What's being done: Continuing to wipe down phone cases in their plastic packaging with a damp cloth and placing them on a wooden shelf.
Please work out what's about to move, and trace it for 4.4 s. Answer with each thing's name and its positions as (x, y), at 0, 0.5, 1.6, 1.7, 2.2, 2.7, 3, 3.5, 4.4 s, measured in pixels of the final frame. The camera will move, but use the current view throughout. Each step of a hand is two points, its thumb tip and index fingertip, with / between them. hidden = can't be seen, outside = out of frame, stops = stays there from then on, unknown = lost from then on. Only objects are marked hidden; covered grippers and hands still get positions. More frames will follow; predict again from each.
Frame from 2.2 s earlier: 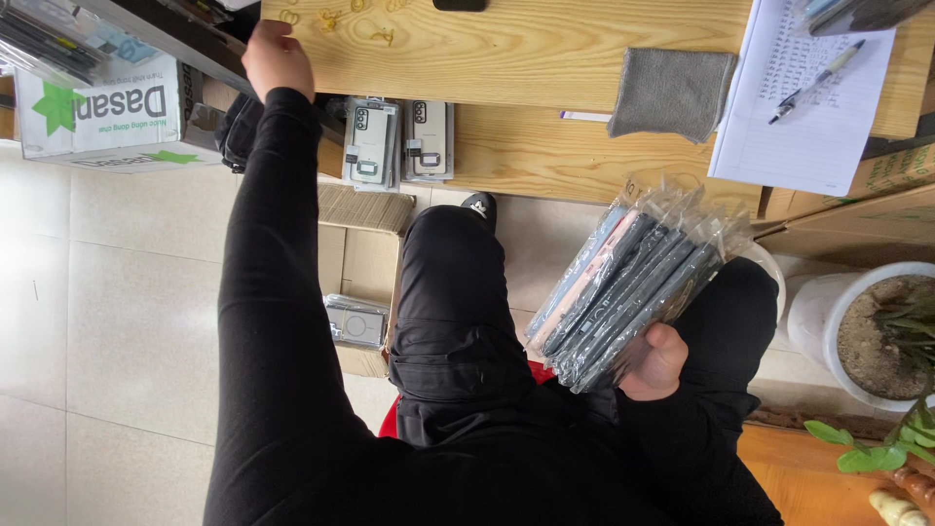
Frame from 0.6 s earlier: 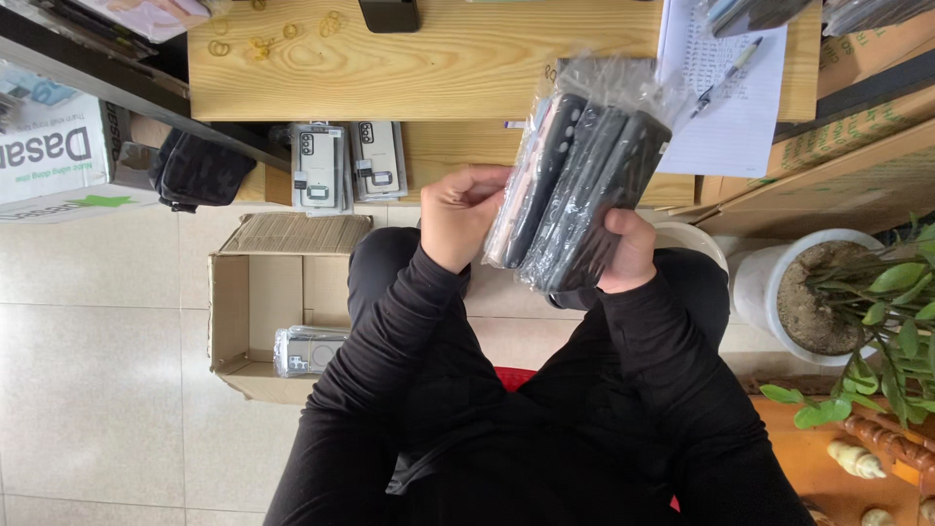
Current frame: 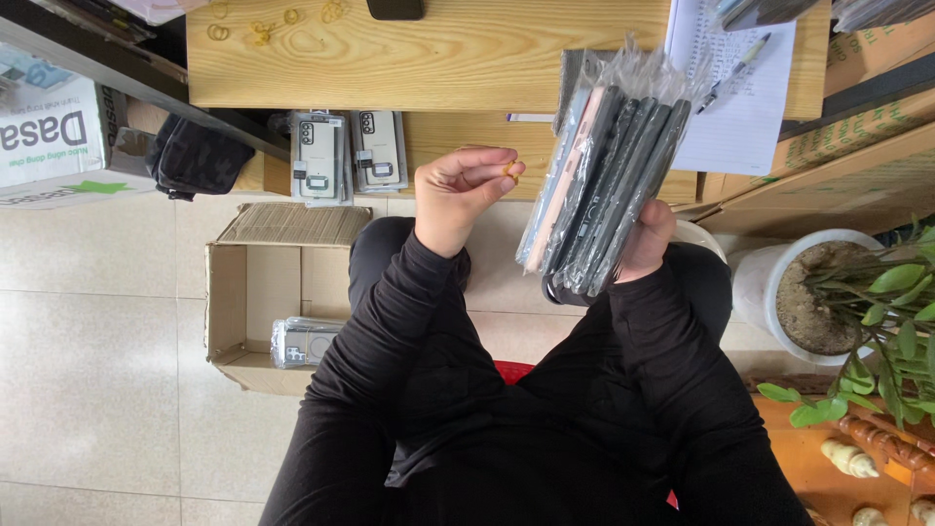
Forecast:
stack of plastic-wrapped phone cases: (606, 178) (598, 176) (589, 181) (585, 181) (590, 181) (594, 181) (575, 183) (590, 179) (584, 178)
left hand: (519, 190)/(507, 158) (528, 192)/(505, 144) (536, 206)/(533, 183) (528, 203)/(527, 187) (514, 193)/(508, 178) (511, 181)/(496, 150) (522, 194)/(510, 161) (501, 182)/(492, 138) (511, 186)/(500, 151)
right hand: (647, 208)/(605, 162) (639, 216)/(589, 165) (619, 211)/(592, 176) (612, 212)/(588, 182) (618, 215)/(599, 187) (637, 213)/(605, 183) (613, 213)/(584, 192) (639, 208)/(608, 191) (629, 210)/(597, 185)

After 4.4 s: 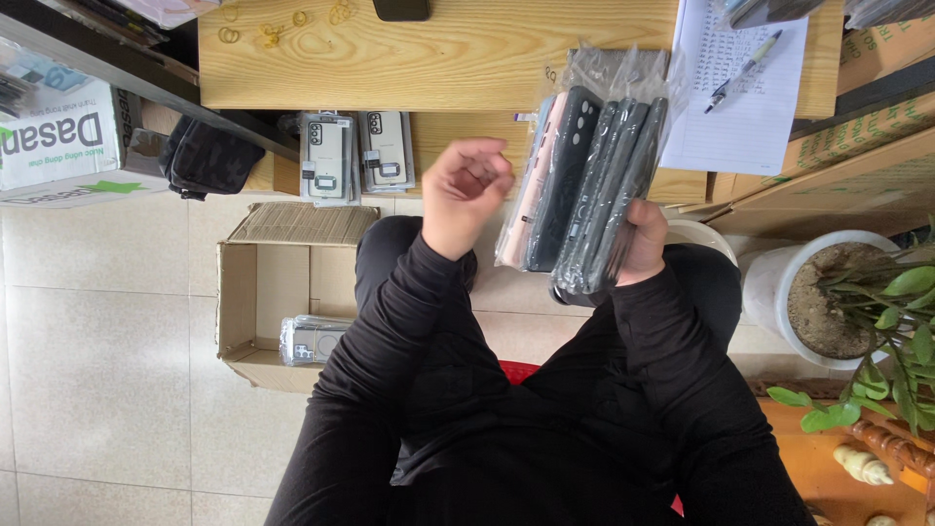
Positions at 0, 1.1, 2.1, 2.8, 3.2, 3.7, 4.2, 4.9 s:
stack of plastic-wrapped phone cases: (587, 178) (607, 193) (537, 247) (499, 203) (563, 187) (495, 168) (497, 200) (506, 178)
yellow rubber band: hidden (429, 170) (453, 206) (524, 213) (552, 216) (485, 207) (479, 223) (495, 188)
left hand: (515, 186)/(504, 151) (386, 166)/(429, 172) (461, 278)/(431, 102) (550, 258)/(568, 260) (535, 210)/(495, 144) (422, 145)/(464, 140) (424, 176)/(465, 158) (474, 163)/(488, 147)
right hand: (634, 210)/(601, 185) (650, 217)/(622, 193) (556, 291)/(528, 216) (514, 273)/(517, 217) (519, 238)/(577, 129) (506, 278)/(562, 177) (519, 329)/(530, 231) (539, 226)/(562, 167)

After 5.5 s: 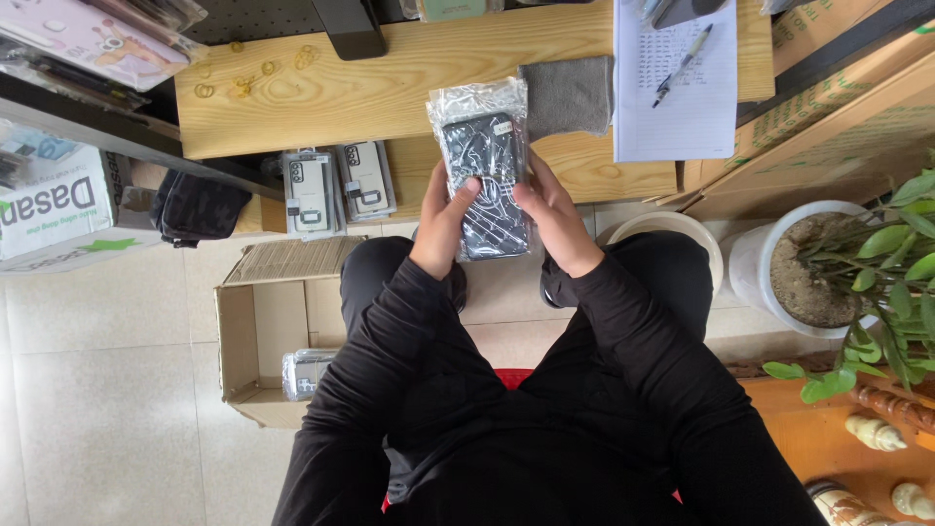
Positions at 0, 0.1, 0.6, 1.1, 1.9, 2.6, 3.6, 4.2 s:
stack of plastic-wrapped phone cases: (485, 172) (474, 154) (457, 71) (446, 80) (447, 76) (448, 129) hidden hidden
yellow rubber band: (494, 183) (487, 159) (456, 53) (452, 58) (452, 58) hidden hidden hidden
clear ballpoint pen: (682, 66) (682, 66) (680, 65) (667, 90) (744, 139) (627, 388) outside outside
lined notebook with handwritten list: (675, 73) (675, 73) (675, 73) (675, 73) (681, 71) (523, 309) outside outside
left hand: (483, 179)/(460, 150) (467, 161)/(434, 154) (447, 70)/(427, 80) (476, 153)/(435, 69) (474, 148)/(428, 71) (510, 329)/(469, 265) outside outside
right hand: (503, 189)/(513, 144) (536, 169)/(551, 134) (666, 107)/(660, 80) (679, 101)/(674, 101) (718, 147)/(754, 139) (589, 353)/(618, 333) outside outside

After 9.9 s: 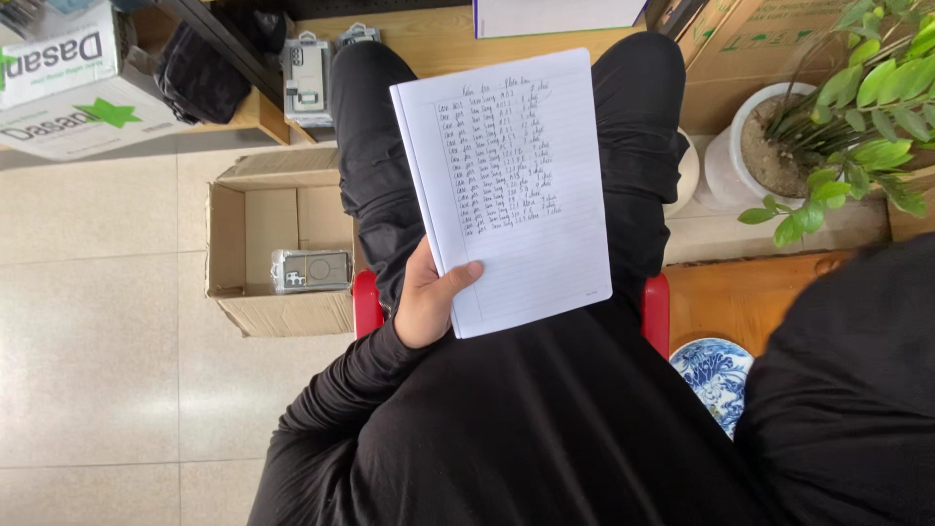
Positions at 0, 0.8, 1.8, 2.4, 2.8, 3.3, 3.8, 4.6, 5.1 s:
clear ballpoint pen: hidden hidden (680, 131) (634, 274) (558, 295) (548, 294) (548, 295) (554, 295) (563, 296)
lined notebook with handwritten list: (507, 193) (477, 183) (504, 203) (521, 197) (528, 200) (529, 198) stops
left hand: (482, 264)/(477, 229) (454, 256)/(447, 213) (475, 267)/(475, 222) (488, 270)/(489, 235) (487, 274)/(489, 245) (488, 276)/(493, 246) stops
right hand: outside/(866, 161) (536, 104)/(537, 105) (639, 99)/(657, 123) (581, 274)/(531, 261) (493, 271)/(504, 274) (492, 261)/(500, 274) (495, 263)/(505, 280) (501, 261)/(519, 283) (510, 260)/(527, 286)

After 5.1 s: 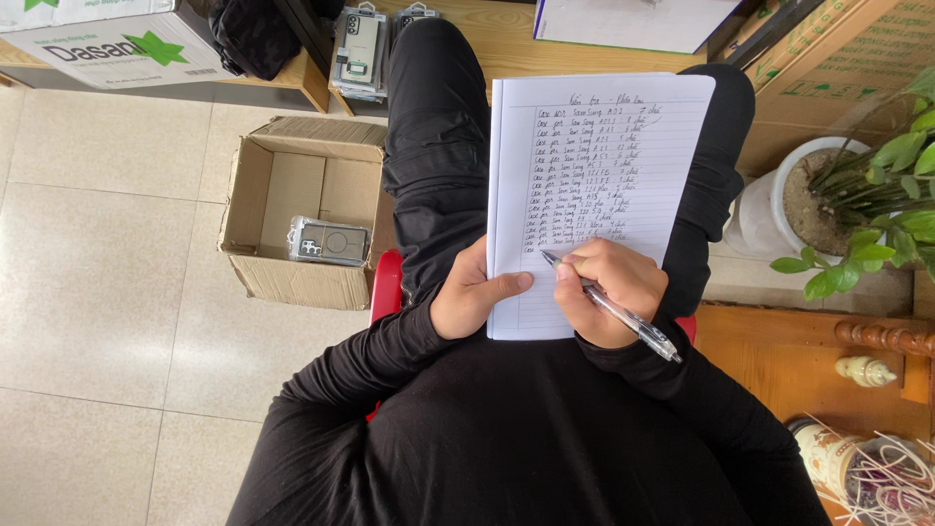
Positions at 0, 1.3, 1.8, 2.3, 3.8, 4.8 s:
clear ballpoint pen: (611, 305) (613, 301) (611, 302) (635, 297) stops
right hand: (561, 260)/(572, 289) (561, 252)/(576, 285) (559, 254)/(572, 286) (580, 260)/(580, 268) (575, 259)/(586, 290) (580, 249)/(595, 290)

